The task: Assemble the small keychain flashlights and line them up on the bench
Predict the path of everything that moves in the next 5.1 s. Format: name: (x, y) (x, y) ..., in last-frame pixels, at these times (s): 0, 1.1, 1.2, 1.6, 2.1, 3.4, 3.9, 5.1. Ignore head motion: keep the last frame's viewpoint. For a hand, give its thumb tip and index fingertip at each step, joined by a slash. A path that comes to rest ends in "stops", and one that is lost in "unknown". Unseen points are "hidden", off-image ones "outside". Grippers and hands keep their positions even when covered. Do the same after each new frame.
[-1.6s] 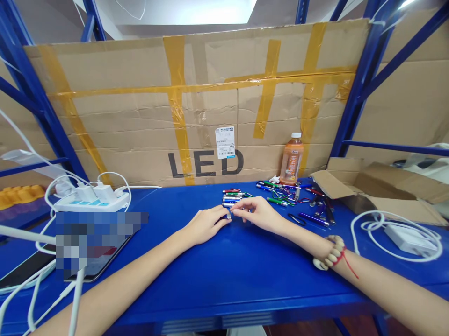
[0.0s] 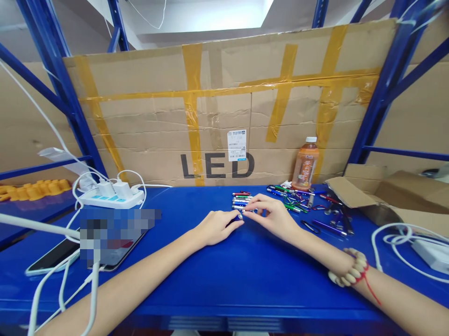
small flashlight end cap: hidden (267, 216) (267, 216) (265, 214) (251, 211) (247, 213) (248, 217) (247, 221)
left hand: (242, 222)/(240, 223) (241, 218)/(239, 215) (241, 219)/(239, 215) (242, 222)/(239, 216) (242, 223)/(241, 215) (243, 218)/(248, 212) (244, 221)/(252, 213) (243, 223)/(242, 225)
right hand: (245, 212)/(245, 212) (268, 219)/(266, 215) (267, 219)/(266, 212) (264, 216)/(269, 213) (250, 214)/(254, 212) (247, 213)/(247, 213) (247, 217)/(251, 215) (245, 225)/(249, 228)

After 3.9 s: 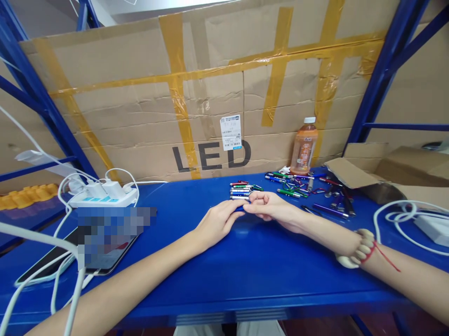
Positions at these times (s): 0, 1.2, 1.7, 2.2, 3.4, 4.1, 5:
blue keychain flashlight: (240, 209) (240, 212) (239, 208) (236, 204) (225, 201) (225, 203) (227, 205)
silver carabiner clip: (256, 203) (256, 203) (256, 203) (256, 203) (255, 203) hidden (240, 204)
left hand: (242, 212)/(250, 203) (241, 214)/(240, 216) (240, 210)/(244, 205) (238, 205)/(244, 201) (239, 201)/(231, 208) (241, 204)/(231, 207) (240, 204)/(233, 211)
right hand: (244, 208)/(249, 205) (243, 216)/(248, 218) (241, 208)/(245, 214) (252, 193)/(257, 199) (257, 203)/(254, 204) (243, 215)/(234, 209) (243, 210)/(244, 216)

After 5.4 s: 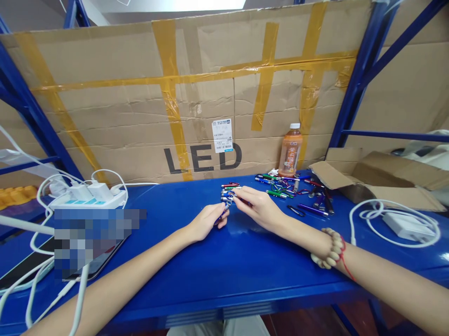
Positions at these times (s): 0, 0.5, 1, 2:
blue keychain flashlight: (221, 215) (219, 211) (223, 209) (234, 202)
silver carabiner clip: (230, 198) (228, 199) (236, 202) (249, 206)
left hand: (227, 202)/(222, 219) (225, 199)/(219, 217) (229, 207)/(220, 222) (218, 203)/(220, 206)
right hand: (235, 199)/(229, 199) (233, 203)/(225, 200) (229, 214)/(220, 198) (281, 195)/(280, 191)

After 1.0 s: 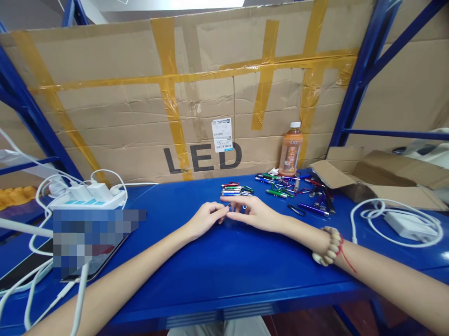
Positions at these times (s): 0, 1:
blue keychain flashlight: (223, 209) (234, 201)
silver carabiner clip: (237, 202) (250, 206)
left hand: (229, 207)/(221, 222) (218, 203)/(220, 206)
right hand: (229, 214)/(220, 198) (281, 194)/(281, 190)

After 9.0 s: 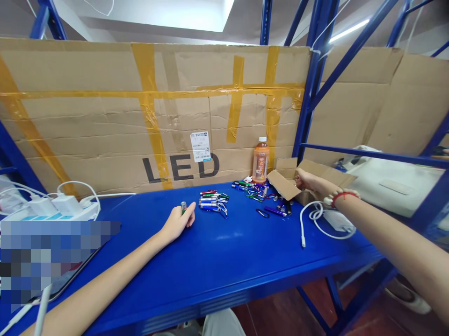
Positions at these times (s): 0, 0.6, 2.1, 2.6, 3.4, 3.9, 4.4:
green flashlight body: (184, 208) (185, 209) (185, 210) (186, 210) (187, 210) (190, 216) (191, 217)
left hand: (196, 202)/(190, 226) (197, 204)/(190, 226) (198, 203)/(190, 226) (199, 205)/(190, 227) (198, 205)/(190, 228) (202, 211)/(191, 232) (204, 213)/(192, 233)
right hand: (289, 172)/(289, 181) (246, 188)/(261, 196) unknown

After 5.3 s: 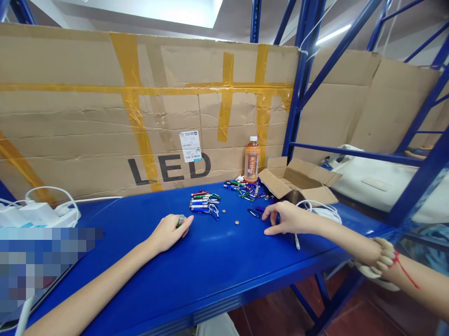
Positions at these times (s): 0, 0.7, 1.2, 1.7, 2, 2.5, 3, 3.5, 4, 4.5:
green flashlight body: (180, 221) (179, 220) (180, 222) (180, 222) (183, 222) (183, 222) (185, 227) (193, 218) (188, 218) (188, 217)
silver button battery: (224, 211) (224, 211) (224, 211) (224, 211) (224, 211) (224, 211) (217, 210) (183, 215) (183, 217) hidden
silver button battery: (265, 231) (242, 217) (242, 217) (242, 217) (242, 217) (242, 217) (242, 217) hidden hidden hidden
left hand: (194, 217)/(181, 238) (194, 215)/(182, 237) (194, 215)/(182, 237) (194, 216)/(182, 238) (195, 217)/(182, 238) (195, 216)/(184, 238) (195, 223)/(178, 241) (196, 222)/(197, 220) stops
right hand: (263, 232)/(263, 224) (252, 182)/(248, 184) (242, 186)/(245, 185) (231, 215)/(229, 209) (263, 184)/(272, 182) (251, 183)/(256, 182) (222, 208)/(218, 209) (194, 212)/(188, 212) (190, 219)/(185, 214) (193, 215)/(189, 210)

